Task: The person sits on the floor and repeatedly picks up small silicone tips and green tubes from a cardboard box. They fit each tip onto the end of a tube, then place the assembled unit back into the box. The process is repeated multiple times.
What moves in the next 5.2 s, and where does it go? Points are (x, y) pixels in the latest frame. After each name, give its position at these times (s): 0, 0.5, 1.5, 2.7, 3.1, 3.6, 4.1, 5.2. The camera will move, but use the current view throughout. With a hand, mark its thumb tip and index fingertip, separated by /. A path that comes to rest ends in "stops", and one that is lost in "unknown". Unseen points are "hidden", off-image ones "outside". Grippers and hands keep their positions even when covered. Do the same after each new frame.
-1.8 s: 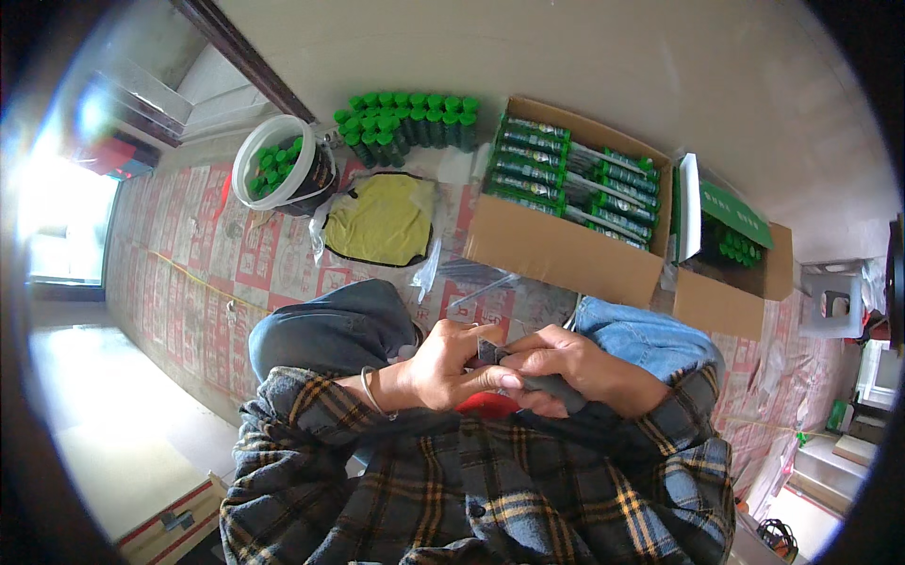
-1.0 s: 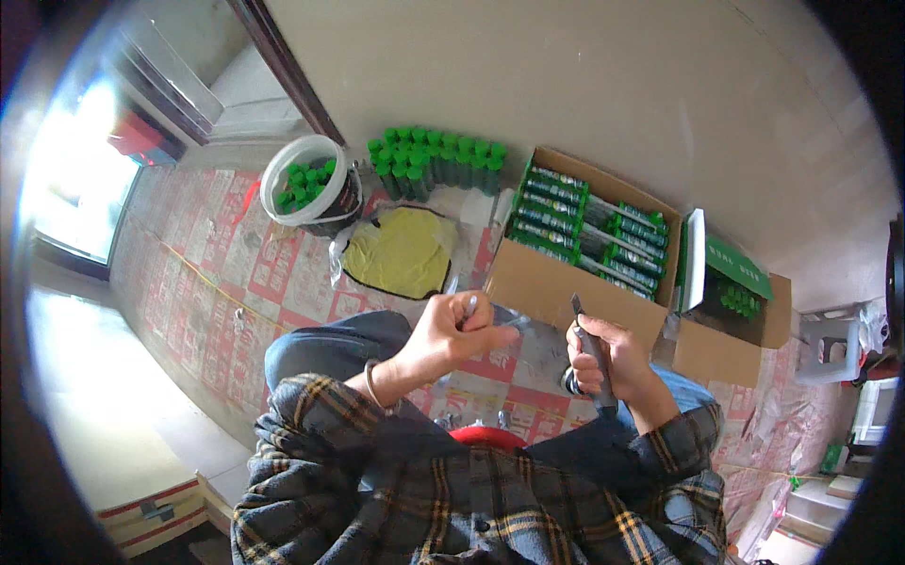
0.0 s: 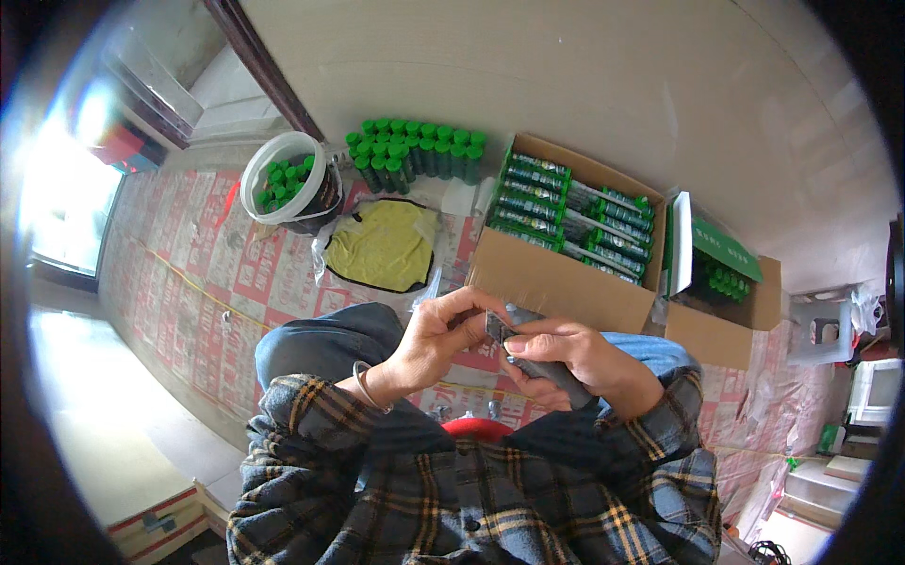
grey utility knife: (542, 363) (536, 369) (535, 376) (543, 373) (546, 374) (539, 379) (544, 385) (588, 328)
translucent plastic mixing nozzle: (477, 325) (475, 333) (463, 345) (475, 341) (468, 336) (467, 352) (475, 354) (476, 339)
left hand: (490, 318)/(498, 310) (492, 355)/(494, 337) (501, 369)/(491, 340) (514, 365)/(493, 364) (514, 376)/(492, 363) (514, 385)/(493, 373) (516, 385)/(502, 377) (502, 315)/(531, 316)
right hand: (516, 344)/(519, 374) (514, 344)/(514, 375) (514, 358)/(506, 387) (523, 353)/(516, 378) (523, 358)/(525, 387) (518, 364)/(516, 389) (522, 368)/(517, 395) (572, 292)/(571, 332)

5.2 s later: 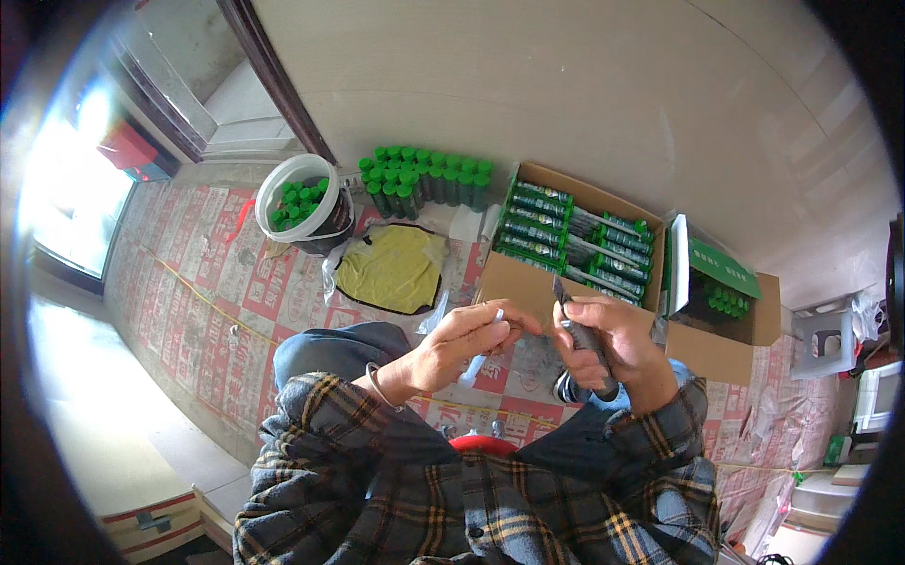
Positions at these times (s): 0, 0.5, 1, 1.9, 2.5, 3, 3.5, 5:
grey utility knife: (585, 336) (544, 371) (541, 374) (540, 381) (582, 338) (556, 318) (587, 285) hidden
translucent plastic mixing nozzle: (484, 347) (496, 341) (492, 342) (462, 355) (482, 334) (505, 336) (506, 337) hidden
left hand: (507, 325)/(533, 327) (522, 352)/(548, 316) (515, 354)/(521, 326) (518, 376)/(518, 343) (512, 349)/(492, 356) (515, 334)/(518, 354) (510, 324)/(522, 330) (424, 331)/(485, 327)
right hand: (570, 304)/(569, 340) (528, 344)/(508, 342) (528, 353)/(509, 360) (529, 367)/(513, 384) (570, 309)/(571, 338) (533, 333)/(529, 327) (560, 289)/(568, 289) (523, 321)/(529, 308)

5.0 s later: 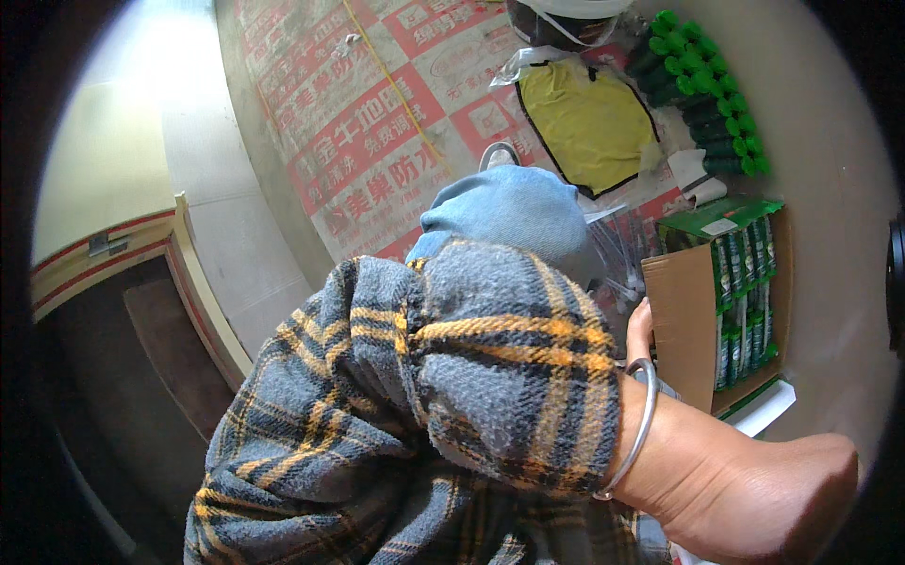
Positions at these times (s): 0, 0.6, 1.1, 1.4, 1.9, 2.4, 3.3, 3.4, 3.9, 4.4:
grey utility knife: hidden (611, 340) (590, 332) (574, 327) (582, 330) stops
translucent plastic mixing nozzle: hidden hidden hidden hidden hidden hidden hidden hidden (702, 416) (719, 458)
translucent plastic mixing nozzle: hidden hidden hidden hidden hidden hidden hidden hidden (705, 408) (725, 450)
right hand: (643, 299)/(657, 293) (615, 371)/(626, 353) (595, 368)/(600, 356) (630, 440)/(627, 423) (699, 440)/(717, 422) (687, 407)/(699, 396) (688, 405)/(690, 398) (685, 411)/(687, 404) (698, 420)/(707, 407) (724, 446)/(720, 442)

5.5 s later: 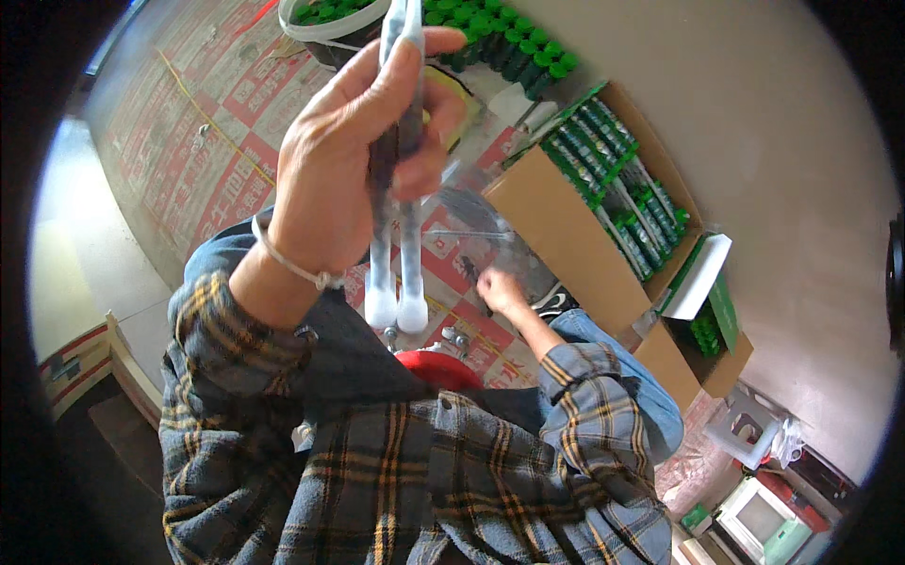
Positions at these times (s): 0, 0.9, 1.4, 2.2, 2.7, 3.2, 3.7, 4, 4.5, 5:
grey utility knife: (478, 280) (585, 279) (546, 324) (548, 325) (555, 328) (553, 329) (546, 326) (545, 327) (522, 349) (526, 351)
translucent plastic mixing nozzle: (412, 162) (486, 237) (539, 281) (555, 274) (561, 280) (543, 275) (534, 273) (531, 273) (512, 303) (527, 316)
translucent plastic mixing nozzle: (383, 162) (485, 211) (532, 243) (534, 249) (523, 285) (511, 257) (498, 250) (495, 252) (481, 306) (500, 321)
left hand: (407, 46)/(463, 44) (561, 182)/(572, 183) (565, 268)/(564, 263) (571, 271)/(571, 275) (578, 315)/(561, 279) (564, 295)/(537, 278) (551, 296)/(524, 273) (548, 290)/(516, 267) (529, 340)/(515, 302) (552, 349)/(538, 324)
right hand: (480, 287)/(484, 285) (590, 279)/(568, 265) (590, 325)/(548, 333) (594, 324)/(551, 334) (599, 325)/(567, 343) (587, 324)/(545, 332) (571, 316)/(530, 325) (568, 318)/(527, 326) (555, 349)/(517, 367) (568, 358)/(534, 377)

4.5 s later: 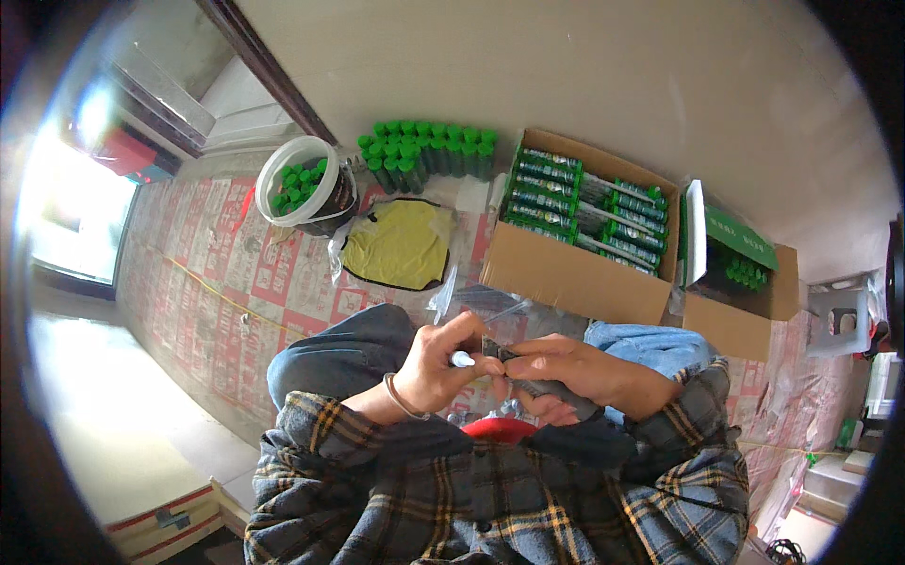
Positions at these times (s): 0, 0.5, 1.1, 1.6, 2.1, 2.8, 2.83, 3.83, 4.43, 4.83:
grey utility knife: (537, 383) (547, 383) (524, 390) (474, 463) (463, 469) (491, 497) (493, 497) (515, 457) stops
translucent plastic mixing nozzle: (479, 349) (492, 352) (463, 365) (421, 456) (410, 461) (428, 484) (431, 484) (407, 426) (430, 437) (436, 440)
translucent plastic mixing nozzle: (460, 360) (472, 363) (443, 374) (408, 465) (398, 470) (441, 508) (443, 508) (391, 437) (407, 439) (416, 430)
left hand: (504, 368)/(484, 348) (516, 366)/(507, 354) (481, 375)/(479, 375) (436, 458)/(443, 450) (428, 465)/(434, 458) (472, 505)/(460, 487) (475, 509)/(462, 489) (411, 425)/(426, 436) (435, 431)/(451, 425) (443, 427)/(450, 412)
right hand: (515, 364)/(501, 390) (523, 365)/(514, 390) (489, 374)/(492, 404) (440, 459)/(456, 484) (432, 466)/(447, 490) (467, 495)/(471, 514) (470, 498)/(470, 515) (498, 440)/(502, 465) (494, 453)/(502, 468) (491, 452)/(496, 463)

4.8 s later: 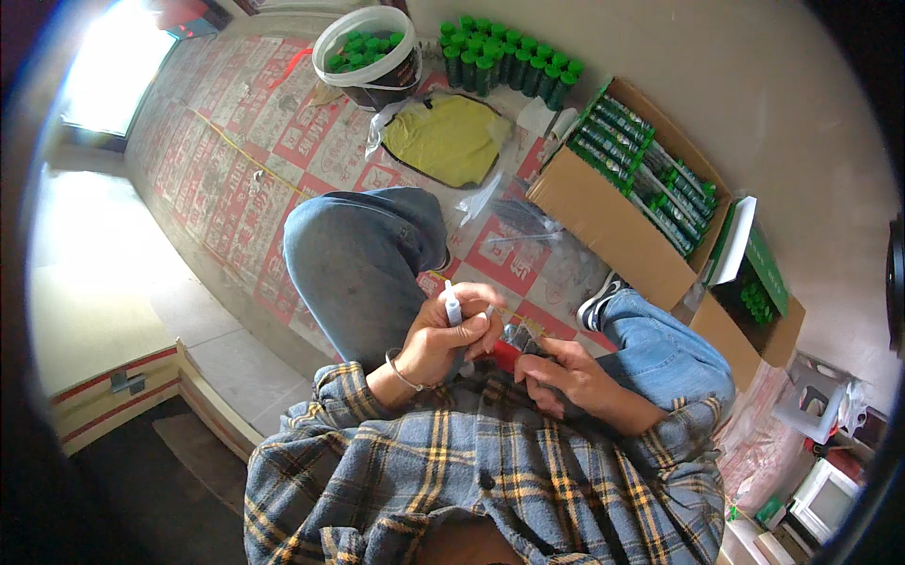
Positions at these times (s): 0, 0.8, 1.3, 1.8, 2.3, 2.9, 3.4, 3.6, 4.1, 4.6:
grey utility knife: (546, 367) (545, 391) (551, 390) (511, 345) (564, 289) (544, 349) (545, 379) (545, 382) (546, 386) (546, 393)
translucent plastic mixing nozzle: (479, 329) (495, 353) (500, 351) (473, 320) (536, 267) (545, 275) stops
translucent plastic mixing nozzle: (454, 314) (463, 350) (456, 352) (418, 260) (428, 225) (480, 311) (489, 335) (489, 337) (486, 353) (489, 367)
left hand: (486, 317)/(498, 303) (502, 353)/(507, 343) (498, 348)/(501, 344) (443, 230)/(445, 263) (445, 206)/(455, 199) (493, 292)/(501, 296) (500, 327)/(500, 331) (500, 330)/(500, 332) (501, 361)/(494, 352) (521, 384)/(520, 360)
right hand: (524, 361)/(520, 375) (520, 372)/(510, 394) (525, 366)/(512, 389) (489, 357)/(506, 320) (552, 292)/(558, 278) (526, 336)/(508, 339) (525, 357)/(495, 364) (525, 359)/(495, 367) (525, 367)/(502, 376) (528, 378)/(515, 398)

